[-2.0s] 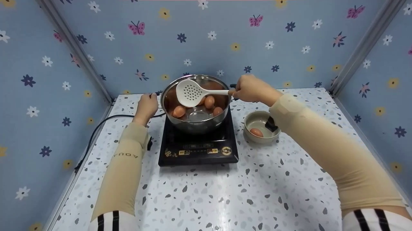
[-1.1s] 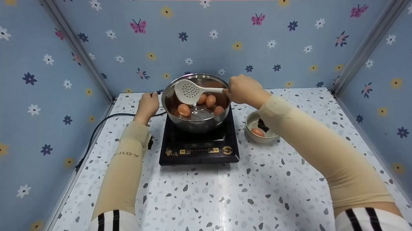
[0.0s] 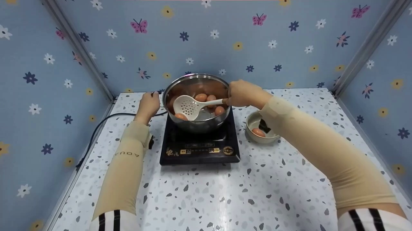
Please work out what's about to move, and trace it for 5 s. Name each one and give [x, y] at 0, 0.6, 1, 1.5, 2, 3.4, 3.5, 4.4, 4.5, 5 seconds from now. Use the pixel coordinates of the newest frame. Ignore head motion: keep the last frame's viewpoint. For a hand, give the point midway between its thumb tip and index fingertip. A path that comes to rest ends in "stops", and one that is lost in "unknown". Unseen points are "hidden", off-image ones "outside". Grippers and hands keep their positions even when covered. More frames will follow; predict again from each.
white slotted spoon with wooden handle: [196, 105] [197, 111] [197, 110] [204, 106] [213, 101] [234, 89] [236, 88] [251, 85] [253, 84] [263, 84]
brown egg: [181, 117] [179, 114] [181, 110] [188, 104] [196, 99] [217, 85] [219, 84] [236, 80] [238, 79] [249, 78]
right hand: [224, 102] [230, 108] [231, 108] [238, 104] [249, 101] [273, 91] [274, 90] [291, 90] [294, 90] [303, 90]

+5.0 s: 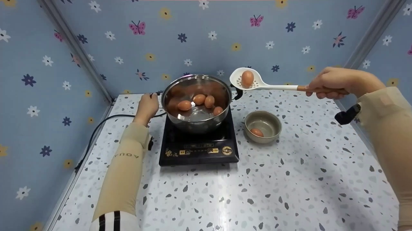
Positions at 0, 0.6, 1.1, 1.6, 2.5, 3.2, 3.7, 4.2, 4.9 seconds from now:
white slotted spoon with wooden handle: [261, 84] [268, 87] [272, 94] [275, 103] [277, 116] [281, 119] [281, 120] [280, 118] [282, 113]
brown egg: [247, 79] [255, 82] [259, 89] [261, 99] [259, 114] [262, 119] [261, 123] [262, 126] [270, 130]
right hand: [301, 89] [306, 94] [311, 101] [313, 109] [316, 120] [319, 121] [318, 121] [313, 118] [316, 110]

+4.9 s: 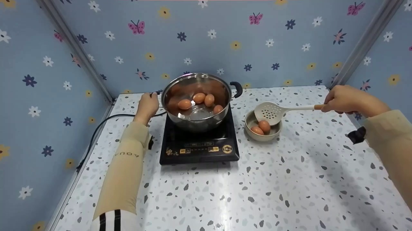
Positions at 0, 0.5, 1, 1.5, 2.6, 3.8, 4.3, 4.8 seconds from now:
white slotted spoon with wooden handle: [282, 111] [285, 91] [278, 77] [263, 68] [233, 72] [214, 85] [208, 87] [204, 88]
right hand: [317, 107] [321, 98] [318, 89] [303, 79] [268, 78] [241, 86] [232, 87] [225, 88]

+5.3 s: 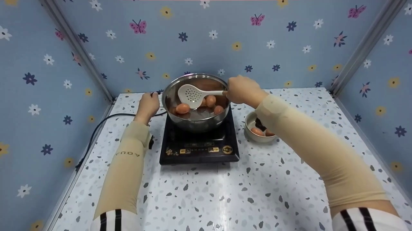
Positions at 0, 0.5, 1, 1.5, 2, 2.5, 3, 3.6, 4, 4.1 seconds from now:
white slotted spoon with wooden handle: [202, 94] [197, 103] [195, 106] [202, 97] [204, 101] [210, 108] [206, 113] [202, 111] [202, 107] [204, 105]
brown egg: [183, 108] [180, 117] hidden hidden hidden hidden [188, 120] [186, 113] [183, 109] [187, 107]
brown egg: [202, 103] [200, 107] [201, 113] [202, 114] [194, 117] [182, 118] [178, 113] [177, 108] hidden hidden
right hand: [223, 93] [222, 100] [223, 103] [226, 95] [227, 96] [235, 98] [237, 101] [235, 102] [238, 99] [240, 98]

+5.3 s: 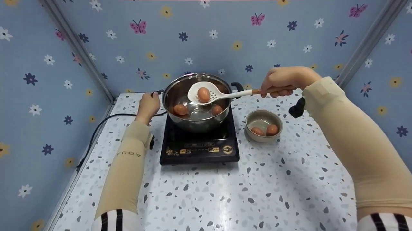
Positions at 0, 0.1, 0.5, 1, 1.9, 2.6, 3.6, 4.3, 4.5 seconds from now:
white slotted spoon with wooden handle: [218, 95] [219, 94] [225, 92] [234, 89] [250, 85] [263, 83] [277, 96] [275, 113] [276, 115]
brown egg: [203, 95] [205, 94] [211, 92] [220, 88] [235, 83] [248, 81] [262, 95] [258, 112] [259, 115]
right hand: [256, 92] [258, 91] [265, 90] [275, 88] [294, 87] [308, 88] [319, 101] [315, 115] [315, 117]

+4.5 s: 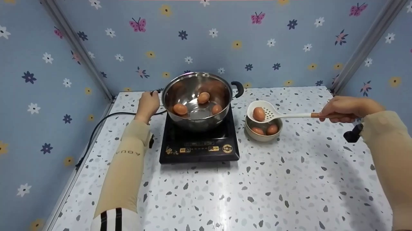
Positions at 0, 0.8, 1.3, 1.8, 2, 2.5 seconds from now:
white slotted spoon with wooden handle: [276, 114] [278, 113] [280, 109] [281, 86] [278, 78] [258, 65]
brown egg: [259, 114] [258, 119] [259, 123] stops
right hand: [315, 116] [314, 114] [316, 108] [319, 94] [316, 89] [296, 81]

